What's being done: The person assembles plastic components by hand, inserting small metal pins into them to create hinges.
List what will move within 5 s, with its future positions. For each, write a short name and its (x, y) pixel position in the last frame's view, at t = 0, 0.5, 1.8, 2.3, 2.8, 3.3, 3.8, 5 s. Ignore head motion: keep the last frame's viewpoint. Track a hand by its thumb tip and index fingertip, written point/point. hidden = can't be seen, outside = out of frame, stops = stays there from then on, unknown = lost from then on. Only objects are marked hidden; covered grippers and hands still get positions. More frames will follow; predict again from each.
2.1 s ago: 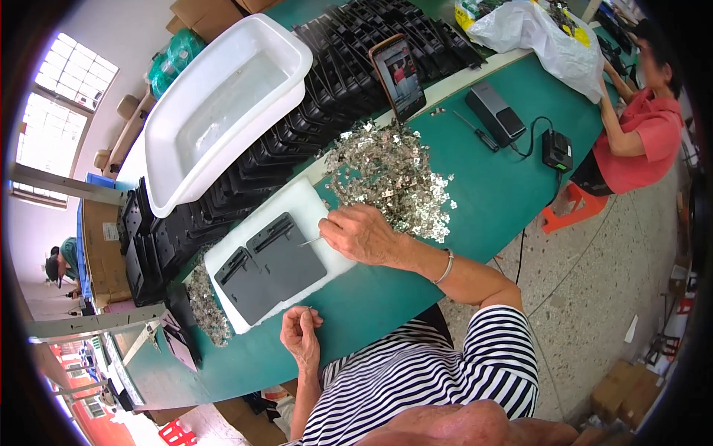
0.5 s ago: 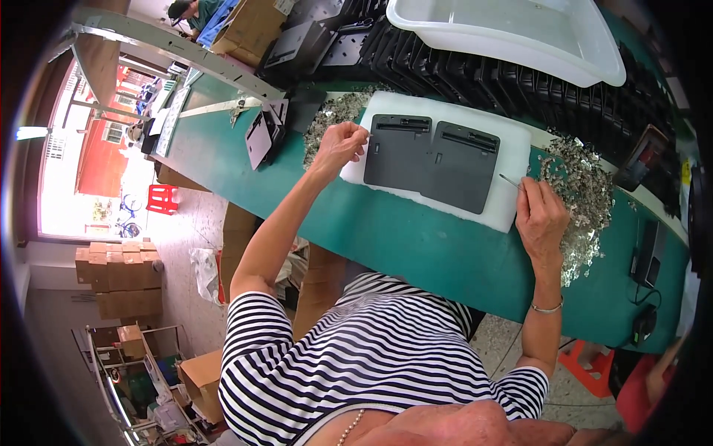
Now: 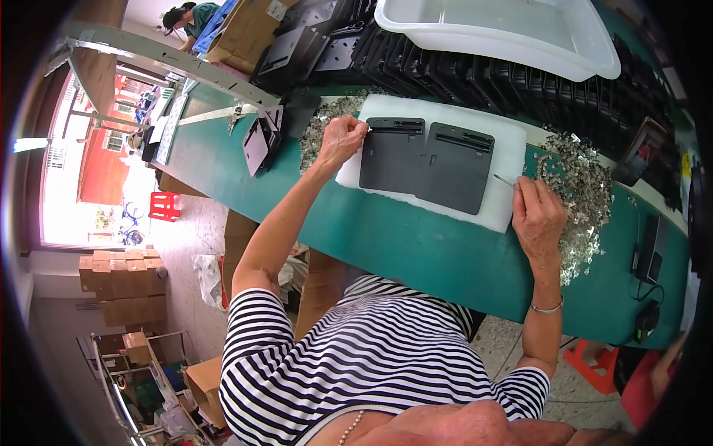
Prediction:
thin metal tool: (506, 182) hidden (501, 182) (516, 168) (393, 133) (387, 132) (386, 133) (404, 126)

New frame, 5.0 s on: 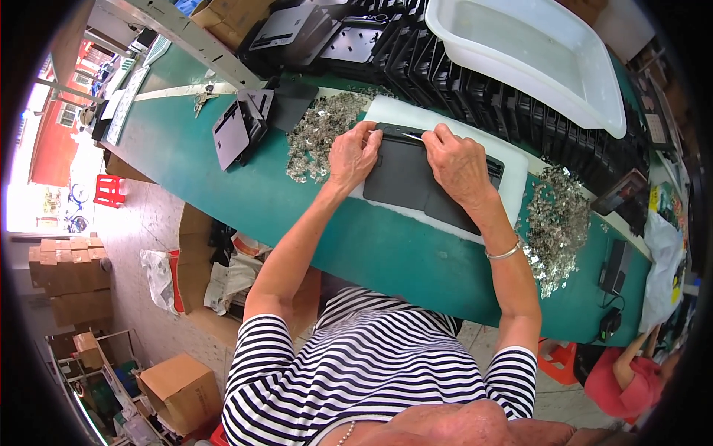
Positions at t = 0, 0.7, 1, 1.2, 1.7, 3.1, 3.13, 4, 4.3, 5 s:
thin metal tool: (416, 137) (396, 140) (396, 140) (395, 140) (395, 141) hidden hidden (425, 137) stops
left hand: (378, 132)/(374, 127) (378, 139)/(375, 124) (378, 139)/(375, 125) (377, 140)/(375, 128) (377, 140)/(374, 128) (392, 147)/(382, 125) (394, 147)/(382, 125) (418, 151)/(389, 119) stops
right hand: (433, 144)/(435, 148) (413, 147)/(411, 146) (413, 147)/(411, 146) (412, 147)/(414, 149) (413, 147)/(412, 146) (402, 147)/(405, 145) (404, 148)/(408, 147) (437, 144)/(443, 150) stops

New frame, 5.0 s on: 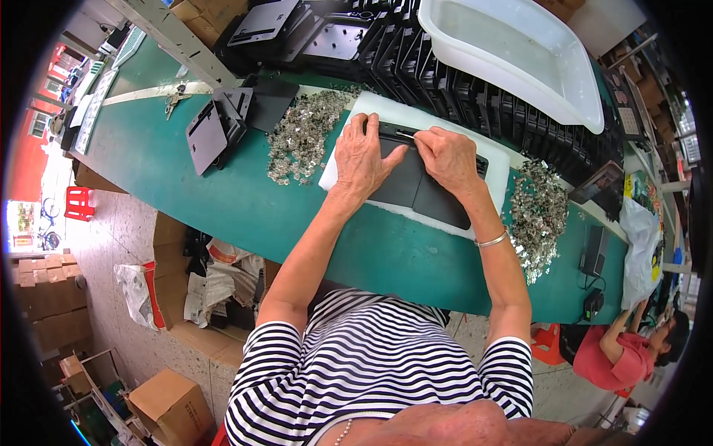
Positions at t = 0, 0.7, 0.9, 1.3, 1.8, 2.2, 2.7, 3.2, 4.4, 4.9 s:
thin metal tool: (408, 135) (401, 138) (411, 142) (436, 154) (465, 169) (455, 179) (439, 166) (379, 134) stops
left hand: (400, 150)/(375, 117) (404, 154)/(392, 124) (404, 153)/(393, 124) (405, 149)/(393, 122) (387, 133)/(390, 113) (367, 128)/(377, 117) (359, 160)/(342, 136) (381, 149)/(350, 121) (380, 153)/(356, 124) (375, 152)/(353, 123)
right hand: (419, 140)/(423, 144) (417, 142)/(420, 144) (417, 141)/(418, 140) (415, 139)/(416, 137) (472, 177)/(470, 175) (464, 188)/(461, 186) (449, 174)/(448, 166) (391, 141)/(390, 135) (387, 138)/(389, 139) (389, 142)/(394, 143)

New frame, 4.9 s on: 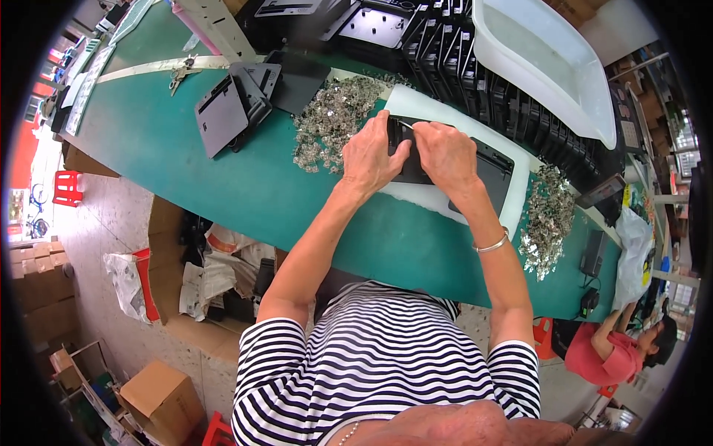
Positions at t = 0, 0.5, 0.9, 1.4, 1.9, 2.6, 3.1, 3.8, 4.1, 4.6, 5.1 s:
black plastic panel: (417, 152) (415, 152) (416, 151) (417, 152) (415, 149) (417, 148) (401, 148) stops
thin metal tool: (408, 126) (401, 124) (400, 123) hidden hidden (508, 187) (486, 169) (471, 156) (468, 155) (488, 160) (508, 165)
left hand: (406, 145)/(384, 113) (403, 146)/(385, 113) (402, 146)/(386, 113) (405, 147)/(386, 115) (406, 144)/(391, 119) (406, 144)/(385, 110) (467, 181)/(464, 130) (466, 183)/(464, 134) (464, 185)/(461, 134) (461, 174)/(463, 134) (467, 182)/(461, 135)
right hand: (422, 136)/(425, 138) (414, 134)/(417, 137) (413, 136)/(415, 136) (408, 133)/(411, 133) (398, 126)/(400, 121) (510, 196)/(509, 190) (495, 179)/(494, 180) (481, 164)/(483, 167) (478, 169)/(478, 169) (474, 170)/(475, 173) (517, 178)/(517, 183)

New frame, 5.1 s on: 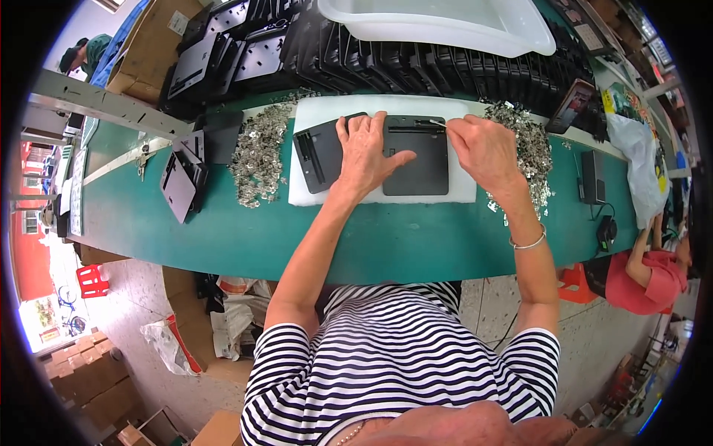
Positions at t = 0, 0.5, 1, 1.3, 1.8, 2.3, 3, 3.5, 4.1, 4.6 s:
thin metal tool: (440, 125) (428, 128) (423, 128) (422, 127) (422, 128) (422, 124) (421, 127) (431, 127) (442, 128) (423, 125)
left hand: (410, 158)/(384, 115) (412, 145)/(398, 113) (414, 142)/(403, 114) stops
right hand: (455, 134)/(458, 139) (441, 131)/(449, 139) (435, 130)/(444, 138) (435, 132)/(444, 140) (435, 131)/(444, 140) (436, 131)/(439, 135) (437, 136)/(440, 137) (433, 136)/(437, 140) (456, 132)/(461, 140) (437, 128)/(444, 132)

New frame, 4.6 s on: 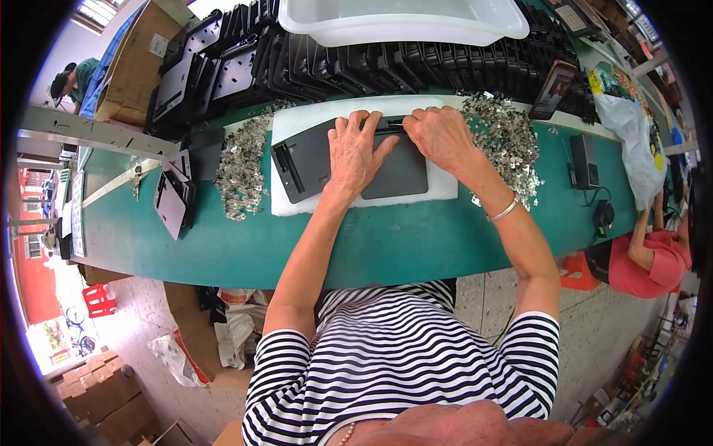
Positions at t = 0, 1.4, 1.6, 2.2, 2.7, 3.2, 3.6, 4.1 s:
black plastic panel: hidden (389, 154) (400, 134) (415, 154) stops
thin metal tool: (398, 125) (457, 148) (471, 145) (402, 135) stops
right hand: (412, 126)/(420, 130) (464, 157)/(459, 160) (477, 155)/(471, 152) (419, 147)/(417, 141) (416, 143)/(409, 132) (417, 143)/(418, 140) (423, 143)/(416, 133) (423, 142)/(414, 130)

